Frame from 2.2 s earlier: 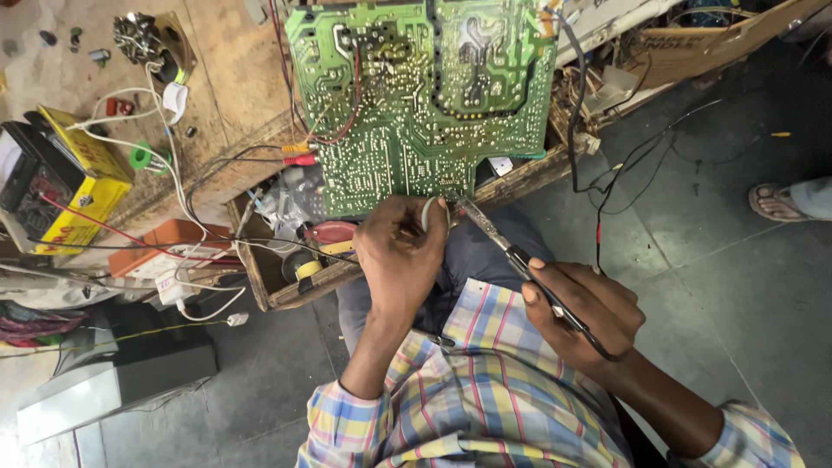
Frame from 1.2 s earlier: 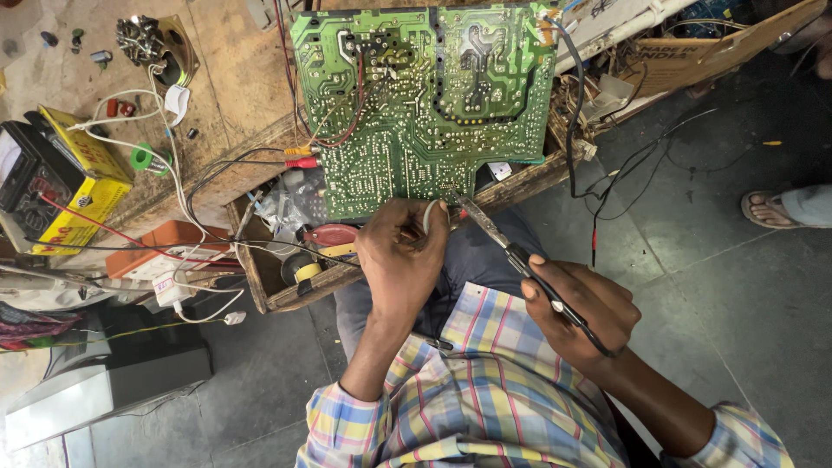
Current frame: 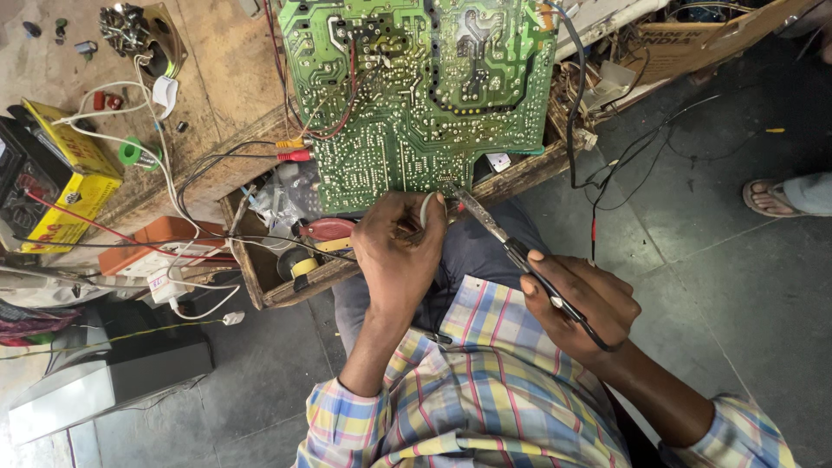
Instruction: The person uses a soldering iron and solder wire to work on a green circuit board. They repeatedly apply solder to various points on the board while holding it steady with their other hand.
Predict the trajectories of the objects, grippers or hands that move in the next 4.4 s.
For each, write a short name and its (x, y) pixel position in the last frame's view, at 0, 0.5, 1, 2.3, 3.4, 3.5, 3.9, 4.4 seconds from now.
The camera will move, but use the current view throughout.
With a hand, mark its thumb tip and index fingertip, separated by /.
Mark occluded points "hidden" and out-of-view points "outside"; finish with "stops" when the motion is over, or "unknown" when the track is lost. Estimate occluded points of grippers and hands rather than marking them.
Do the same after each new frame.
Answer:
black-handled soldering iron: (521, 256) (531, 242) (523, 252) (528, 241) stops
right hand: (524, 279)/(537, 252) (541, 262)/(548, 238) (525, 269)/(541, 245) (533, 259)/(548, 236) stops

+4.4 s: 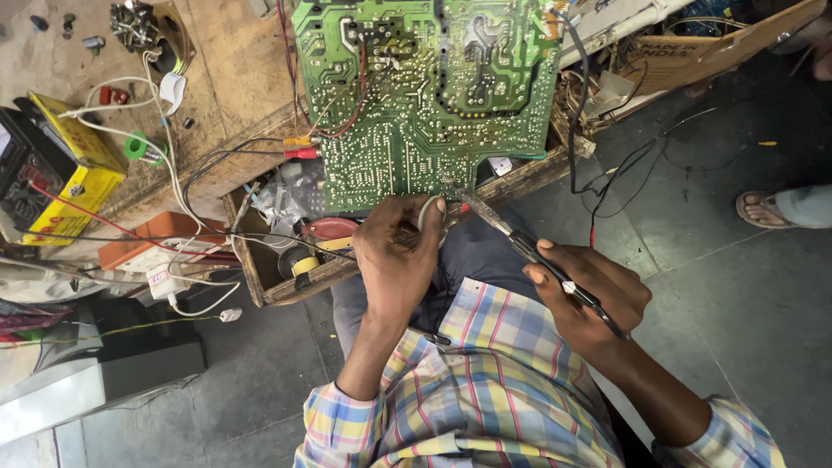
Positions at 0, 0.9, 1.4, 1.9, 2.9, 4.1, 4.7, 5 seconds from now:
black-handled soldering iron: (526, 250) (529, 271) hidden hidden (493, 276) (496, 271) (508, 256) (504, 257)
small coil of solder wire: (429, 213) hidden hidden hidden (407, 229) stops
left hand: (437, 204)/(427, 206) (272, 380)/(270, 384) (317, 339)/(299, 323) (438, 257)/(432, 238) (412, 220)/(407, 216) stops
right hand: (532, 266)/(545, 240) (546, 250)/(558, 234) unknown

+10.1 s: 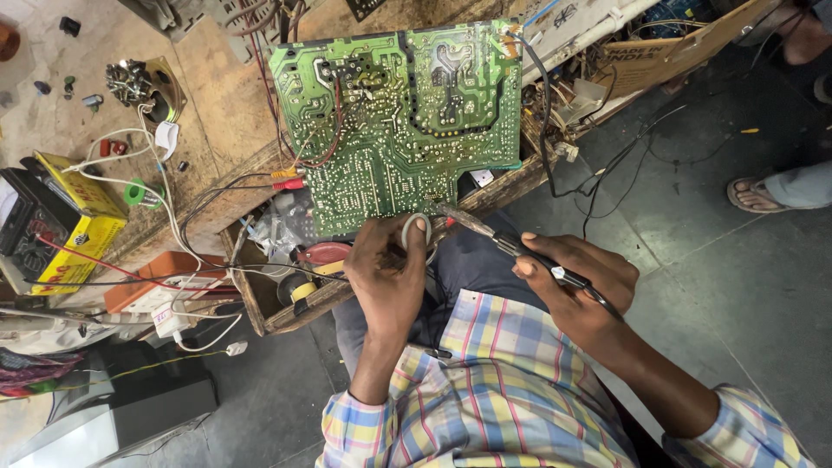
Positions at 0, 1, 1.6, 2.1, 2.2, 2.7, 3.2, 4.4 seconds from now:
left hand: (416, 223)/(409, 217) (413, 222)/(408, 216) (413, 222)/(406, 216) (412, 223)/(406, 217) (412, 223)/(405, 217) (410, 223)/(404, 218) (413, 221)/(405, 218) (313, 407)/(314, 404)
right hand: (518, 261)/(530, 236) (516, 259)/(528, 233) (514, 261)/(525, 237) (512, 260)/(523, 235) (510, 261)/(522, 237) (510, 261)/(522, 237) (514, 259)/(524, 233) (519, 229)/(524, 214)

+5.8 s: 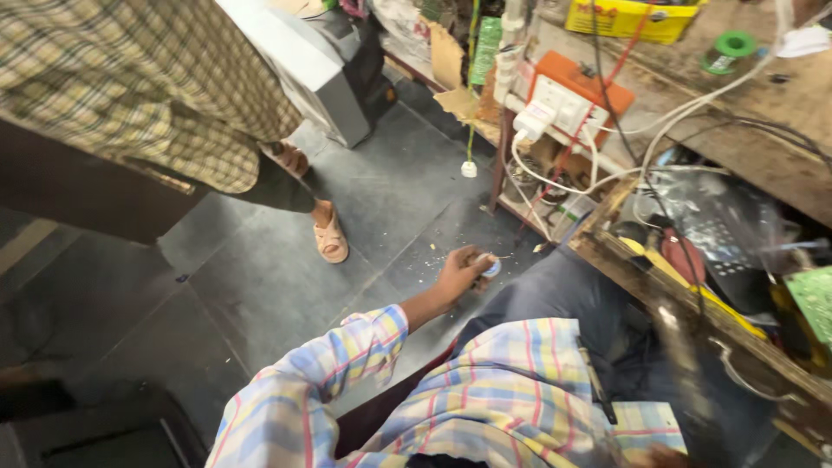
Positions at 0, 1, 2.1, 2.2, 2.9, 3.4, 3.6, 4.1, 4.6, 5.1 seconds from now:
black-handled soldering iron: (689, 383) (812, 293) outside outside outside outside outside outside outside outside
small coil of solder wire: (489, 265) (476, 258) outside outside hidden hidden hidden outside (811, 408) (812, 409)
left hand: (492, 264)/(493, 269) (437, 300)/(478, 285) outside outside outside outside outside outside outside/(811, 403) outside/(812, 401)
right hand: (770, 417)/(801, 415) (649, 409)/(798, 360) outside outside outside outside outside outside outside outside

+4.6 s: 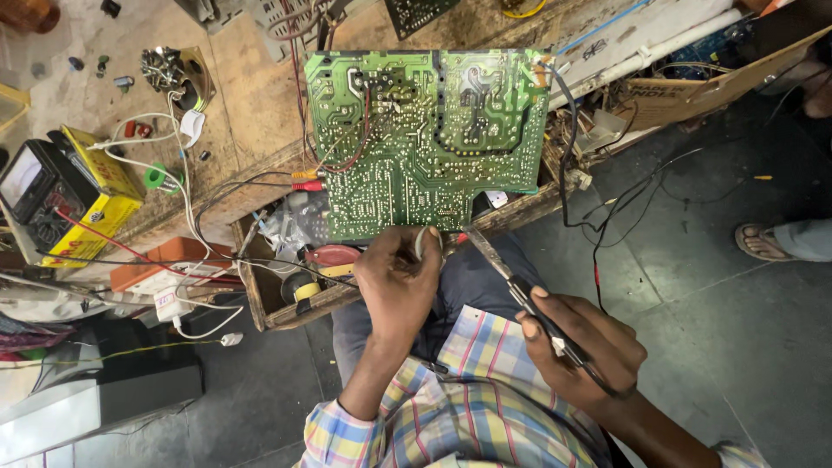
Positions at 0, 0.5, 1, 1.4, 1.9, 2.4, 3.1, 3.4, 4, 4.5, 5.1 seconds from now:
black-handled soldering iron: (526, 295) (506, 294) (506, 293) (502, 288) (512, 271) stops
right hand: (528, 316)/(539, 286) (509, 317)/(514, 287) (507, 317)/(515, 287) (506, 311)/(514, 280) (513, 285)/(524, 256) (512, 292)/(523, 264) (512, 294)/(524, 263) (510, 294)/(521, 265) (511, 297)/(521, 268) (512, 294)/(521, 267) (516, 283)/(527, 262)

